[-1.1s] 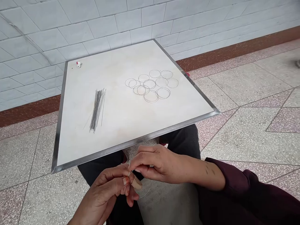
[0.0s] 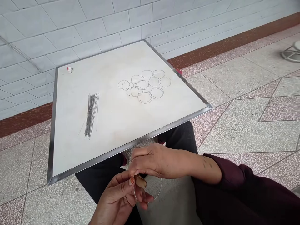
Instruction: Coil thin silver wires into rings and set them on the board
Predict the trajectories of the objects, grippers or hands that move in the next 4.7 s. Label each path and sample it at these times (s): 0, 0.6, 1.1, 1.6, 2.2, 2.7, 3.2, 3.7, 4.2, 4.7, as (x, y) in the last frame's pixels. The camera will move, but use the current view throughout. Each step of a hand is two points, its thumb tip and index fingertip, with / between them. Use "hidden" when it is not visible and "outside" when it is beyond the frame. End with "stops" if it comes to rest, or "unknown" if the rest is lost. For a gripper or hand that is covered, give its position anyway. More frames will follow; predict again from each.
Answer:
thin curved silver wire: (148, 187) (154, 190) (155, 192) (148, 186) (149, 189) (144, 190) (134, 177) (135, 176) (121, 166) (123, 161)
left hand: (136, 179)/(141, 182) (141, 185)/(145, 192) (141, 185)/(147, 186) (134, 187)/(138, 192) (136, 190)/(141, 194) (131, 194)/(133, 202) (122, 188)/(125, 193) (123, 185)/(122, 183) (111, 177)/(114, 175) (113, 173)/(116, 174)
right hand: (136, 175)/(130, 178) (140, 182)/(138, 183) (141, 183)/(140, 187) (138, 174)/(135, 176) (136, 179)/(135, 182) (136, 172)/(137, 173) (132, 161)/(134, 164) (133, 155)/(137, 162) (130, 196)/(128, 182) (128, 184)/(132, 176)

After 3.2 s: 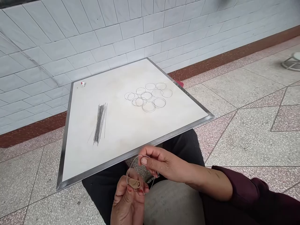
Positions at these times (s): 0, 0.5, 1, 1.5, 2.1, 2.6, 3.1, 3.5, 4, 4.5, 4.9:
thin curved silver wire: (141, 175) (142, 174) (129, 166) (131, 161) (131, 161) (131, 159) (130, 158) (130, 160) (131, 156) (132, 153) (133, 152)
left hand: (131, 184)/(133, 190) (131, 182)/(130, 182) (121, 175)/(123, 175) (123, 172)/(124, 173) (123, 170)/(124, 173) (123, 170)/(123, 172) (124, 170)/(124, 172) (124, 173)/(125, 174) (126, 168)/(129, 168) (129, 165)/(133, 162) (135, 166)/(136, 158)
right hand: (140, 160)/(141, 165) (140, 154)/(144, 162) (137, 191)/(136, 181) (136, 180)/(139, 176) (138, 181)/(139, 174) (137, 174)/(142, 173) (137, 173)/(138, 171) (138, 173)/(140, 172) (136, 176)/(135, 170) (135, 170)/(135, 168) (136, 168)/(139, 166)

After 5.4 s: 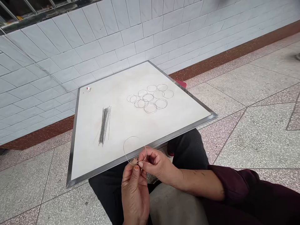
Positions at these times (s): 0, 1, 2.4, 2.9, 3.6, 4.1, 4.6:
thin curved silver wire: (135, 151) (133, 153) (141, 158) (142, 157) (148, 165) (150, 163) (153, 164)
left hand: (136, 164)/(135, 161) (132, 168)/(128, 166) (137, 172)/(134, 172) (138, 170)/(135, 171) (143, 174)/(140, 176) (146, 174)/(143, 175) (147, 175)/(146, 179)
right hand: (137, 163)/(140, 163) (137, 168)/(139, 166) (147, 149)/(147, 145) (149, 146)/(150, 148) (148, 150)/(144, 150) (149, 149)/(146, 150) (148, 151)/(144, 151)

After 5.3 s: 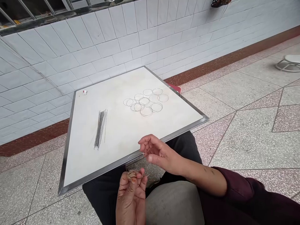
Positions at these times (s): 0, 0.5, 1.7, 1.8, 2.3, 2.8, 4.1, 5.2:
thin curved silver wire: (136, 166) (132, 160) (129, 156) (129, 156) (128, 155) (130, 158) (138, 166) (141, 166)
left hand: (133, 177)/(131, 178) (130, 175)/(128, 175) (131, 171)/(130, 168) (131, 171)/(130, 169) (128, 167)/(129, 168) (127, 168)/(128, 168) (133, 171)/(131, 173) (137, 170)/(135, 172)
right hand: (144, 163)/(140, 147) (142, 173)/(139, 167) (138, 163)/(138, 159) (138, 163)/(138, 159) (137, 165)/(136, 162) (138, 152)/(136, 153) (142, 196)/(137, 141) (142, 187)/(138, 145)

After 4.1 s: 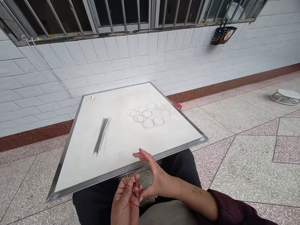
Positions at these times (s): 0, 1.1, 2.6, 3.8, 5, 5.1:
thin curved silver wire: (139, 176) (142, 177) (144, 177) (145, 186) (149, 193) (149, 193)
left hand: (134, 181)/(131, 183) (138, 180)/(135, 182) (131, 178)/(134, 177) (132, 182)/(134, 185) (139, 187)/(140, 192) (139, 187)/(140, 192)
right hand: (140, 209)/(141, 150) (140, 200)/(141, 154) (145, 204)/(137, 158) (154, 224)/(138, 159) (142, 183)/(137, 180) (142, 182)/(138, 181)

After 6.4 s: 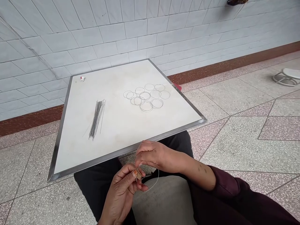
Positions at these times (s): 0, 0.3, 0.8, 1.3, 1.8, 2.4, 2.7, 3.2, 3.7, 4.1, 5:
thin curved silver wire: (147, 176) (147, 174) (147, 175) (141, 165) (140, 164) (137, 169) (131, 168) (132, 169) (133, 169) (133, 168) (137, 160)
left hand: (138, 170)/(139, 177) (137, 169)/(138, 174) (136, 170)/(139, 175) (130, 166)/(131, 168) (121, 161)/(130, 157) (122, 158)/(134, 146) (118, 160)/(127, 146) (119, 162)/(130, 148) (121, 160)/(131, 148) (118, 159)/(132, 147) (126, 170)/(128, 166)
right hand: (139, 165)/(136, 167) (140, 161)/(134, 163) (139, 163)/(133, 161) (142, 150)/(137, 149) (142, 148)/(138, 149) (136, 159)/(131, 152) (139, 193)/(127, 153) (136, 189)/(123, 155) (138, 196)/(124, 155) (136, 191)/(125, 152) (137, 185)/(130, 143)

